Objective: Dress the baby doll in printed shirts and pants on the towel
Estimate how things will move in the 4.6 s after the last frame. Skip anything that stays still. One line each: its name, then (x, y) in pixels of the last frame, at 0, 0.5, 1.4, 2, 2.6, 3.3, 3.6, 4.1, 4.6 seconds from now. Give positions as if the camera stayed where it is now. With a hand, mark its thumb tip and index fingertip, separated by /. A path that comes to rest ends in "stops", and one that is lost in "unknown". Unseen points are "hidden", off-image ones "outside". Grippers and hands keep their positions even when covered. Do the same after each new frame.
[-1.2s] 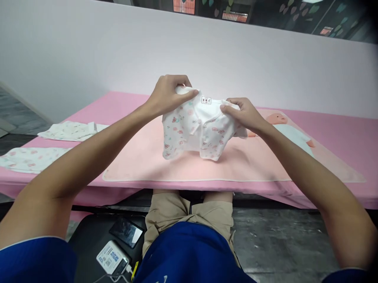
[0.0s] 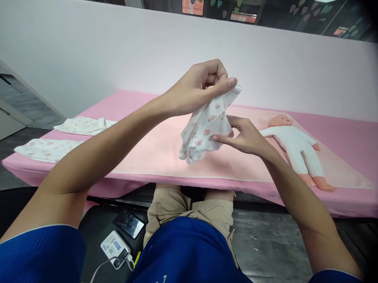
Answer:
white baby shirt with pink print: (207, 127) (208, 126) (169, 118) (173, 101) (166, 102) (179, 111) (177, 113) (188, 104) (174, 115)
left hand: (240, 80)/(221, 88) (230, 68)/(216, 81) (180, 62)/(176, 71) (165, 8)/(164, 41) (161, 48)/(156, 61) (193, 36)/(181, 41) (205, 26)/(189, 38) (212, 11)/(192, 32) (216, 9)/(200, 44)
right hand: (213, 141)/(216, 135) (205, 149)/(196, 133) (165, 133)/(164, 114) (175, 136)/(173, 119) (172, 126)/(183, 122) (188, 125)/(179, 117) (180, 131)/(167, 120) (175, 125)/(174, 99) (167, 146)/(160, 118)

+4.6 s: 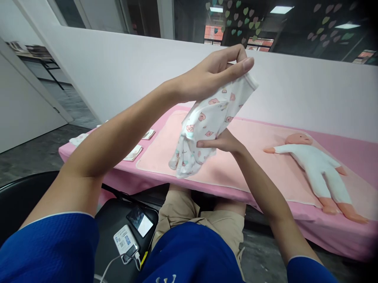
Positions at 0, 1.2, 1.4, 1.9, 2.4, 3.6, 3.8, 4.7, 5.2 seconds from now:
white baby shirt with pink print: (208, 123) (190, 131) (192, 132) (158, 142) (111, 145) (127, 147) stops
white baby shirt with green print: (151, 131) (151, 131) (151, 131) (151, 131) (151, 131) (172, 115) (217, 103) (223, 149) (222, 143)
left hand: (256, 60)/(239, 78) (219, 101)/(212, 100) (220, 100)/(210, 100) (151, 104)/(148, 108) (98, 126)/(87, 130) (141, 107)/(137, 116) (163, 103)/(157, 107) (240, 146)/(238, 143) (216, 124)/(209, 130)
right hand: (198, 148)/(192, 125) (186, 141)/(185, 119) (190, 139)/(184, 123) (168, 153)/(165, 146) (125, 147)/(128, 140) (199, 159)/(195, 158) (211, 144)/(207, 139) (245, 132)/(241, 136) (247, 132)/(244, 138)

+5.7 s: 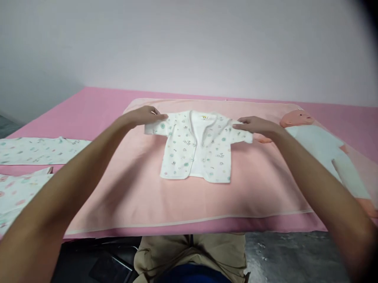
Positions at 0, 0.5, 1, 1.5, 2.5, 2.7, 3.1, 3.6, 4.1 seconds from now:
left hand: (167, 121)/(159, 119) (164, 124)/(159, 121) (200, 130)/(192, 133) (197, 129)/(190, 131) (172, 128)/(173, 125) (171, 128)/(173, 125) (181, 130)/(185, 125) (203, 132)/(199, 132) (219, 125)/(220, 128)
right hand: (232, 128)/(237, 125) (231, 130)/(235, 127) (191, 158)/(198, 155) (191, 155)/(199, 159) (161, 160)/(154, 153) (164, 168)/(155, 159) (164, 171)/(155, 159) (198, 161)/(206, 160) (245, 146)/(247, 152)

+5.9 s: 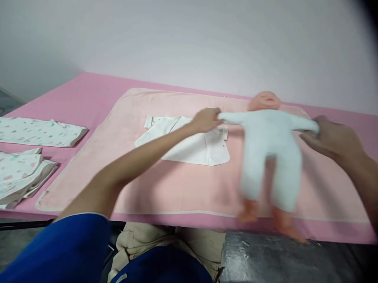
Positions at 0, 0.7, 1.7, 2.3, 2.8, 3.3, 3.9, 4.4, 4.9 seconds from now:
white baby shirt with green print: (188, 145) (188, 145) (185, 147) (180, 144) (172, 145) (167, 131) (213, 147) (216, 147) (216, 139)
baby doll in white bodysuit: (270, 140) (186, 135) (192, 137) (187, 134) (185, 132) (187, 133) (182, 134) (185, 134) (181, 138)
left hand: (223, 121)/(220, 117) (152, 127)/(154, 119) (169, 125)/(168, 126) (162, 115)/(163, 116) (172, 114)/(172, 116) (223, 130)/(221, 128) (214, 124)/(205, 126) (207, 108)/(215, 109) (149, 139)/(140, 140)
right hand: (290, 133)/(302, 127) (220, 133)/(219, 119) (184, 114)/(189, 117) (193, 115)/(189, 109) (204, 122)/(199, 112) (205, 138)/(203, 136) (222, 127)/(225, 131) (213, 123)/(215, 126) (220, 153)/(227, 156)

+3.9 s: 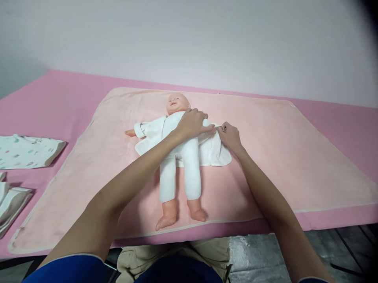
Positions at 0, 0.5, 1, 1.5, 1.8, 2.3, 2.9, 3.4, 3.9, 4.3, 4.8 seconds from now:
white baby shirt with green print: (210, 146) (213, 147) (213, 139) (185, 135) (185, 137) (187, 136) (189, 131) (187, 131) (185, 134) (184, 128) (186, 131)
baby doll in white bodysuit: (181, 140) (184, 139) (182, 147) (182, 147) (182, 147) (186, 142) (188, 136) (186, 139) stops
left hand: (214, 126)/(204, 128) (205, 109)/(213, 110) (143, 148)/(132, 149) (172, 162)/(167, 152) (159, 165)/(155, 160) (159, 130)/(151, 122) (163, 121)/(164, 112) (171, 133)/(174, 122) (162, 154)/(160, 150) (183, 148)/(184, 147) (186, 145)/(185, 139)
right hand: (220, 127)/(224, 131) (212, 124)/(215, 128) (221, 155)/(228, 157) (198, 169)/(200, 160) (208, 168)/(209, 169) (221, 129)/(221, 124) (214, 130)/(213, 117) (207, 137)/(206, 130) (211, 159)/(220, 161) (192, 142)/(195, 146) (200, 116)/(197, 109)

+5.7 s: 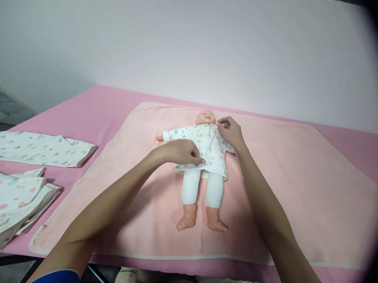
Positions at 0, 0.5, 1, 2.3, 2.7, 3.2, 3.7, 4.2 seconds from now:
white baby shirt with green print: (204, 148) (184, 175) stops
white baby pants with green print: (43, 149) (43, 149) hidden (222, 152) (234, 160) (224, 159) (225, 151) (214, 162)
left hand: (207, 164)/(193, 167) (182, 151)/(173, 154) unknown
right hand: (218, 125)/(218, 123) (204, 148)/(206, 149) (220, 235)/(224, 229) (315, 222)/(329, 158) (329, 175)/(328, 163) (307, 165)/(289, 165) (255, 199)/(240, 169) (226, 229)/(202, 194)

